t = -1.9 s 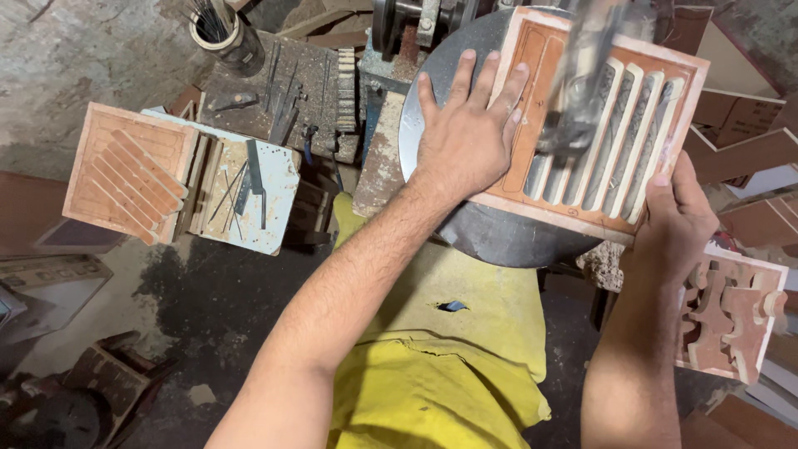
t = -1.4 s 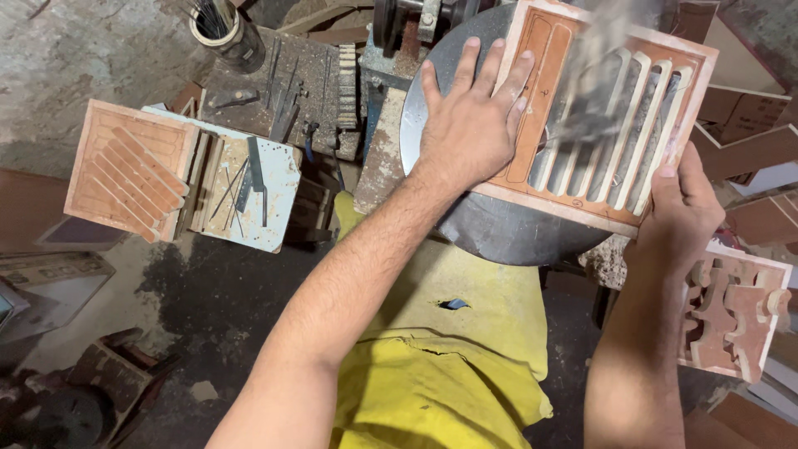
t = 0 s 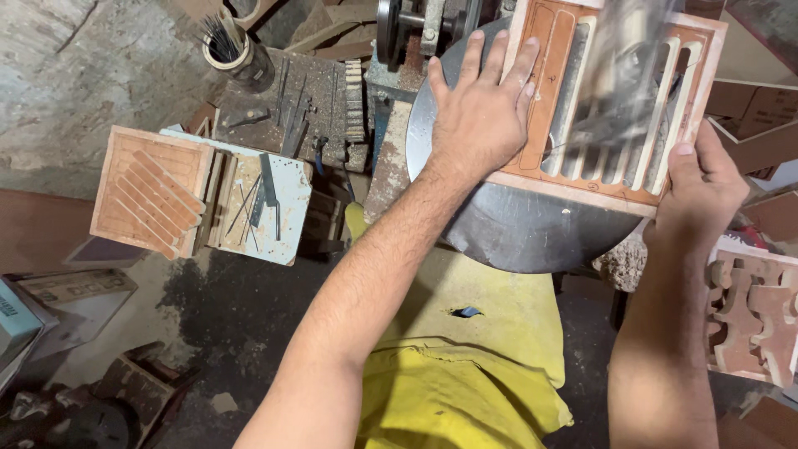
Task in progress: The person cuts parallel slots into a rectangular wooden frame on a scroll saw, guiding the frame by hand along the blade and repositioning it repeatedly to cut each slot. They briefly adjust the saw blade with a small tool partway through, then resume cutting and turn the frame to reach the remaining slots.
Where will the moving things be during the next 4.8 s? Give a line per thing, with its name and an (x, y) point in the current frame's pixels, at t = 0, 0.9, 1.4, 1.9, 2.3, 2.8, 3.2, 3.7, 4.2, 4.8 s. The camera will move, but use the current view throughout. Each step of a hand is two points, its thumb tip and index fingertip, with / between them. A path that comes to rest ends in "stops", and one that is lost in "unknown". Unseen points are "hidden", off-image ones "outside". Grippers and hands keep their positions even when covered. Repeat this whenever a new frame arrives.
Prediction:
slotted wooden frame: (607, 100) (570, 113) (551, 111) (548, 95) (526, 96) (507, 94) (496, 98) (486, 96) (487, 91) (481, 100)
left hand: (525, 91)/(529, 41) (507, 106)/(509, 65) (495, 104)/(490, 67) (494, 108)/(500, 70) (486, 131)/(494, 93) (483, 141)/(491, 104) (484, 144)/(495, 107) (485, 145)/(494, 105) (425, 86)/(407, 66) (414, 123)/(413, 133)
right hand: (682, 139)/(682, 106) (608, 186)/(620, 169) (499, 207)/(545, 173) (511, 197)/(556, 156) (501, 186)/(558, 142) (509, 188)/(548, 143) (516, 190)/(539, 147) (519, 181)/(546, 121) (525, 175)/(548, 137) (558, 161)/(557, 120)

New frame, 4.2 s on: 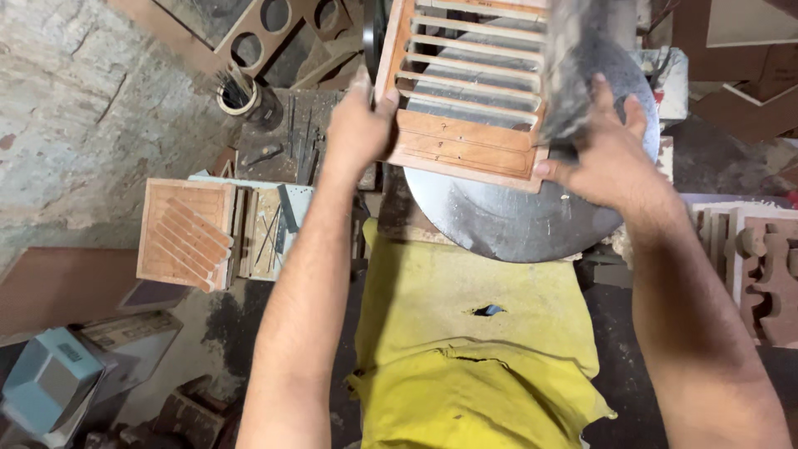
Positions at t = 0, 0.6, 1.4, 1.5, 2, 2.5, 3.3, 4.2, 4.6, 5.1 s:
slotted wooden frame: (471, 82) (462, 94) (470, 84) (476, 87) (519, 84) (515, 106) (502, 115) (509, 107) (510, 122) (504, 114)
left hand: (395, 90)/(373, 72) (388, 137)/(390, 147) (484, 105)/(488, 0) (548, 86)/outside (635, 23)/outside (609, 15)/outside (586, 44)/outside (593, 39)/outside unknown
right hand: (534, 172)/(556, 122) (571, 152)/(561, 101) (626, 90)/(613, 84) (644, 68)/(623, 29) outside (681, 3)/outside outside (637, 6)/outside (644, 29)/outside (630, 35)/outside

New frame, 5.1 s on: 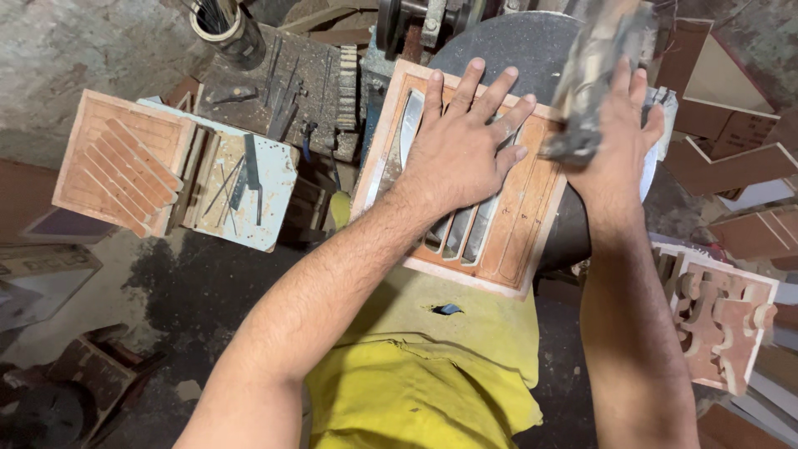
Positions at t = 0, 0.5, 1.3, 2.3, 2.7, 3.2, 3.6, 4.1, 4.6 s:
left hand: (520, 152)/(527, 99) (517, 150)/(523, 99) (519, 150)/(528, 97) (518, 151)/(525, 96) (519, 151)/(528, 95) (519, 152)/(529, 96) (522, 156)/(531, 101) (527, 158)/(538, 102) (529, 159)/(543, 104)
right hand: (554, 138)/(606, 73) (561, 127)/(588, 88) (585, 101)/(620, 64) (631, 77)/(642, 54) (676, 79)/(643, 35) (639, 73)/(647, 53) (640, 88)/(655, 77) (683, 97)/(659, 46) (665, 129)/(701, 98)

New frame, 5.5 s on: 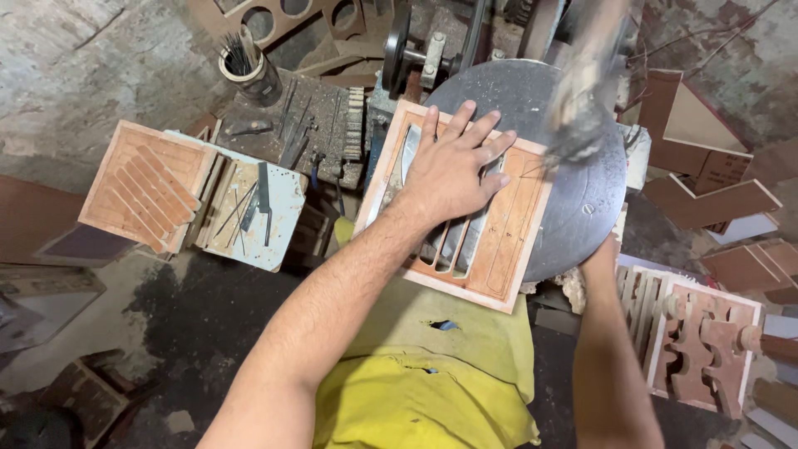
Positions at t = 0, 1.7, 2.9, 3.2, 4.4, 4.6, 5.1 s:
slotted wooden frame: (455, 205) (484, 173) (466, 196) stops
cut-out wooden strip: hidden (413, 111) (188, 177) stops
metal blade clamp lever: hidden hidden hidden (579, 139) (576, 137) (579, 165) (596, 126)
left hand: (504, 182)/(509, 136) (404, 149)/(395, 155) (302, 134)/(294, 114) (495, 172)/(513, 130) (545, 173)/(537, 158) (541, 170)/(530, 162) (537, 171)/(531, 162)
right hand: (581, 201)/(596, 182) (547, 282)/(518, 279) (569, 254)/(577, 249) (534, 175)/(544, 131) (611, 116)/(599, 127) (575, 226)/(568, 208) (550, 109)/(594, 85)

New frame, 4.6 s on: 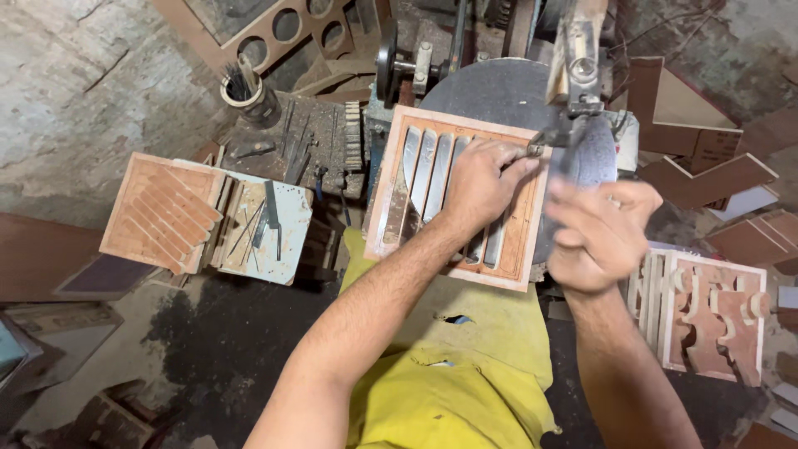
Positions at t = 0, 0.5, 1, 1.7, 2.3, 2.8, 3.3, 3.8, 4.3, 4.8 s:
slotted wooden frame: (458, 197) (459, 197) (464, 197) (467, 194) (460, 170) (460, 162) (463, 168) (447, 170) stops
metal blade clamp lever: (567, 156) (584, 119) (596, 155) (595, 36) (595, 36) (595, 36) (595, 36) (595, 36) (588, 38) (572, 133)
left hand: (535, 165)/(524, 158) (531, 167)/(524, 159) (427, 189)/(414, 166) (386, 229)/(397, 227) (365, 213)/(381, 213) (368, 205)/(382, 207) (367, 206)/(383, 208) (378, 208)/(388, 209) (528, 174)/(512, 129) (531, 157)/(534, 106)
right hand: (568, 215)/(561, 199) (536, 105)/(577, 79) (753, 163)/(654, 104) (560, 191)/(555, 184) (569, 159)/(533, 151) (571, 156)/(537, 152) (572, 156)/(538, 156) (548, 165)/(546, 161) (591, 4)/(582, 20) (566, 165)/(561, 155)

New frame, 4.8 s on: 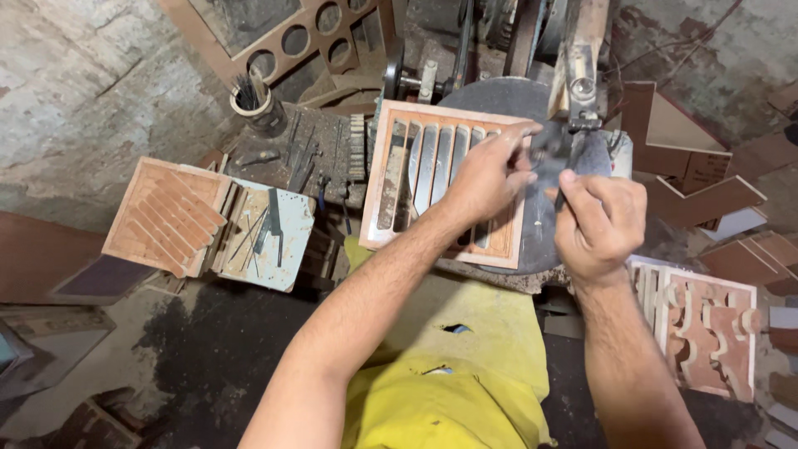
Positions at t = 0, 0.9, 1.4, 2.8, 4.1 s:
slotted wooden frame: (446, 183) (446, 183) (448, 177) (452, 167) (452, 159)
metal blade clamp lever: (574, 156) (568, 159) (555, 130) hidden hidden
left hand: (532, 177)/(538, 127) (532, 181)/(532, 154) (506, 166)/(512, 131) (511, 162)/(524, 129) (512, 155)/(521, 122)
right hand: (565, 186)/(561, 175) (591, 151)/(591, 142) (627, 78)/(627, 87) (504, 261)/(521, 214) (509, 254)/(524, 207)

